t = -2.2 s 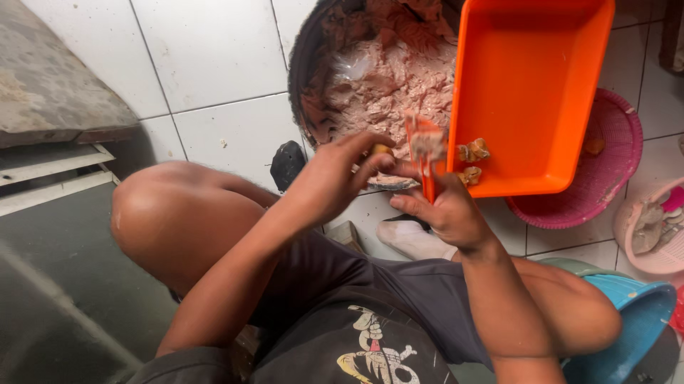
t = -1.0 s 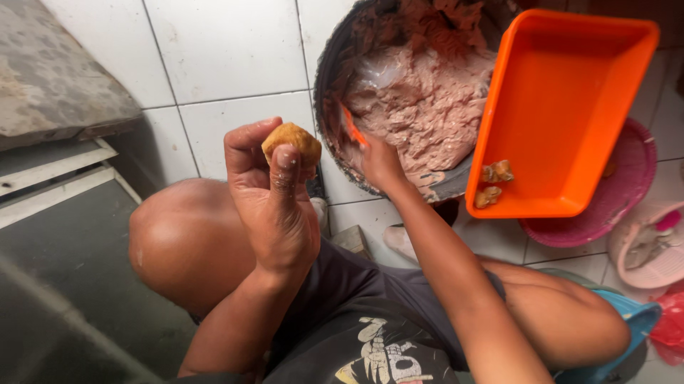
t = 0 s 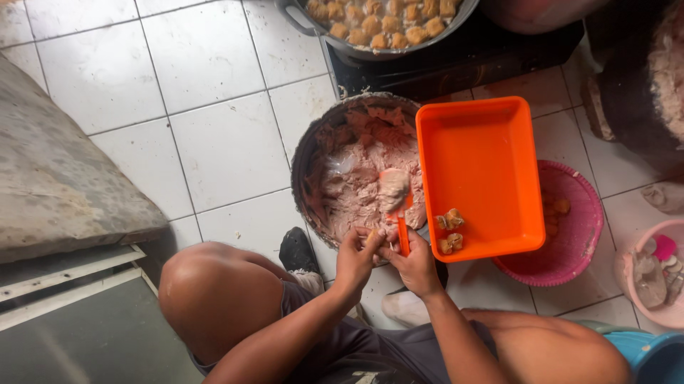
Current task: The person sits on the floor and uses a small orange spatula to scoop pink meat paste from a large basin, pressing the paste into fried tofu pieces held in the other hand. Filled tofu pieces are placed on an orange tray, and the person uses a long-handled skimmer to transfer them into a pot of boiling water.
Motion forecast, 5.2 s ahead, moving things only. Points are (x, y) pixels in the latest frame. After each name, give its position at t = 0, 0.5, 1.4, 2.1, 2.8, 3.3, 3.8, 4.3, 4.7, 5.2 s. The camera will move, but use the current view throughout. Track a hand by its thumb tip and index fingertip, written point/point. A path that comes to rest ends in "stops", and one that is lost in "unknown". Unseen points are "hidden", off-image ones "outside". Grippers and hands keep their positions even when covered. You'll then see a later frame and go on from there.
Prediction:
small orange spatula: (400, 208) (421, 193) (411, 219) (416, 219) (377, 248) (443, 227) (593, 225) (584, 223) (561, 224) (614, 214)
fried tofu piece: (378, 247) (383, 234) (392, 215) (364, 202) (357, 214) (401, 258) (443, 197) stops
left hand: (381, 233)/(377, 237) (388, 235)/(393, 232) (382, 231)/(369, 182) (365, 216)/(359, 199) (357, 229)/(357, 212) (409, 277)/(413, 247) (399, 252)/(403, 231) (388, 242)/(391, 225) (381, 237)/(383, 223) (375, 213)/(379, 199)
right hand: (378, 249)/(388, 242) (410, 228)/(403, 235) (421, 239)/(418, 230) (428, 242)/(430, 234) (396, 267)/(380, 278) (408, 268)/(409, 250) (575, 253)/(555, 244) (553, 226)/(558, 231) (548, 231)/(542, 227) (560, 222)/(569, 208)

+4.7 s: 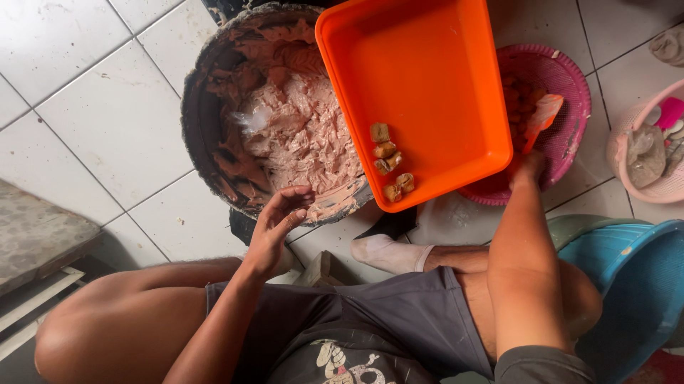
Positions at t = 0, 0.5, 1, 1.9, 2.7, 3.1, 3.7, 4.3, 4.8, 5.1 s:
small orange spatula: (540, 123) (597, 112) (304, 185) (288, 178) (265, 191) (269, 215) (335, 191) (350, 174) (332, 194) (328, 199)
fried tofu piece: hidden (551, 98) (255, 205) (174, 233) (162, 229) (165, 229) (331, 220) (337, 216) (314, 188) (303, 211)
left hand: (304, 213)/(307, 191) (277, 195)/(281, 174) (233, 224)/(236, 203) (132, 235)/(149, 232) (117, 225)/(142, 222) (118, 220)/(146, 219) (318, 212)/(321, 217) (322, 218)/(329, 215) (299, 199)/(303, 194) (287, 230)/(262, 175)
right hand: (524, 135)/(518, 130) (528, 134)/(540, 112) (285, 241)/(273, 220) (316, 196)/(300, 177) (283, 192)/(286, 190) (277, 219)/(270, 214) (319, 235)/(332, 220) (339, 210)/(341, 213) (346, 214)/(331, 220) (337, 219)/(335, 214)

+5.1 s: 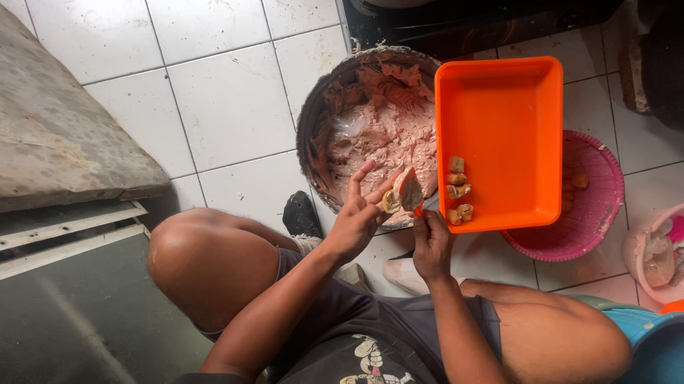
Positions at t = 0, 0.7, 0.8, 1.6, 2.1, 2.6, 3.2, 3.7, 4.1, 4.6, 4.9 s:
small orange spatula: (413, 198) (428, 196) (413, 207) (384, 221) (549, 207) (626, 245) (601, 207) (617, 195) (536, 146) (379, 166) (405, 182)
fried tofu piece: (390, 202) (363, 174) (365, 174) (366, 192) (420, 209) (484, 140) stops
fried tofu piece: hidden hidden hidden hidden hidden hidden hidden (596, 180) (465, 175) (333, 170) (325, 168)
left hand: (386, 207)/(372, 161) (366, 187)/(349, 143) (362, 187)/(359, 143) (374, 202)/(351, 150) (435, 214)/(423, 191) (434, 171)/(426, 139) (377, 249)/(370, 217) (390, 235)/(391, 216) (397, 202)/(401, 171) (330, 181)/(332, 174) (331, 184)/(310, 162)
right hand: (418, 216)/(412, 214) (434, 216)/(435, 209) (425, 223)/(426, 215) (397, 235)/(383, 237) (520, 233)/(511, 225) outside (569, 193)/(575, 200) (600, 171)/(608, 175) (479, 186)/(483, 172) (390, 193)/(394, 178) (413, 211)/(413, 192)

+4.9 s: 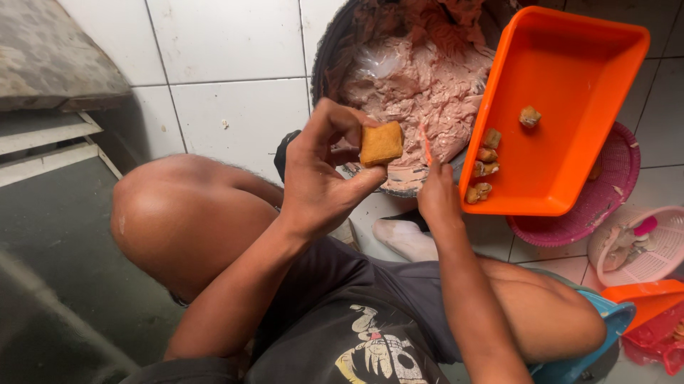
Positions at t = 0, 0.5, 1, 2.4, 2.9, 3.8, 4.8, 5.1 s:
small orange spatula: (425, 145) (379, 174) (408, 167) (455, 185) (456, 187) (543, 220) (615, 187) (613, 179)
fried tofu piece: (381, 143) (359, 116) (357, 146) (427, 168) (411, 160) (419, 211) (484, 183) (484, 183)
left hand: (382, 164)/(363, 132) (374, 126)/(371, 86) (385, 139)/(373, 145) (433, 197)/(420, 169) (425, 178)/(426, 156) (427, 228)/(425, 204) (405, 191)/(407, 160) (400, 206)/(406, 179)
right hand: (428, 180)/(432, 159) (399, 186)/(389, 180) (408, 198)/(401, 193) (460, 209)/(467, 203) (469, 214)/(477, 206) (527, 242)/(500, 235) (580, 185)/(591, 167) (589, 166)/(589, 162)

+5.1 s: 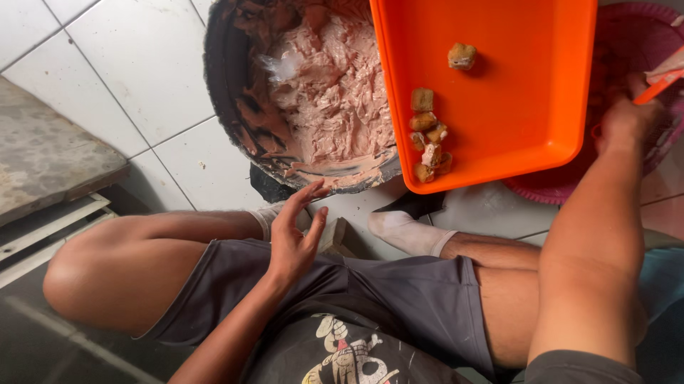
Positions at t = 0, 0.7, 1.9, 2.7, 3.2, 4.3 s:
small orange spatula: (660, 83) (420, 219) (327, 172) (351, 168) (391, 166) (375, 172)
fried tofu piece: hidden (393, 238) hidden (365, 199) (376, 189) (369, 147)
left hand: (323, 211)/(319, 181) (381, 262)/(382, 218) (393, 251)/(396, 246) (345, 204)/(360, 213) (350, 208)/(358, 197) (333, 204)/(339, 156)
right hand: (615, 77)/(616, 70) (405, 269)/(391, 249) (341, 180)/(344, 176) (345, 211)/(355, 198) (377, 204)/(372, 200) (381, 199)/(383, 183)

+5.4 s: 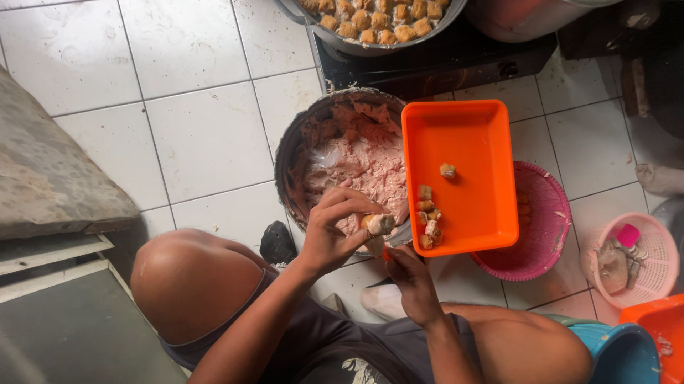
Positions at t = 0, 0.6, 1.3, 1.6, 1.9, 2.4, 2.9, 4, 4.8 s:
small orange spatula: (381, 249) (444, 249) (480, 184) (615, 213) (566, 203) (559, 199) (541, 190) (420, 142) (299, 185)
fried tofu piece: (377, 224) (389, 260) (415, 169) stops
fried tofu piece: hidden hidden hidden hidden hidden hidden hidden (348, 172) (238, 173)
left hand: (372, 230)/(376, 211) (389, 268)/(393, 248) (394, 256)/(392, 227) (386, 251)/(385, 231) (369, 246)/(367, 230) (368, 247)/(366, 234) (353, 253)/(351, 242) (344, 170)/(361, 173) (219, 174)/(235, 158)
right hand: (389, 264)/(382, 256) (395, 281)/(407, 254) (448, 207)/(449, 198) (597, 203)/(580, 216) (528, 201)/(540, 211) (526, 198)/(533, 209) (515, 197)/(523, 200) (396, 185)/(396, 181) (294, 185)/(288, 177)

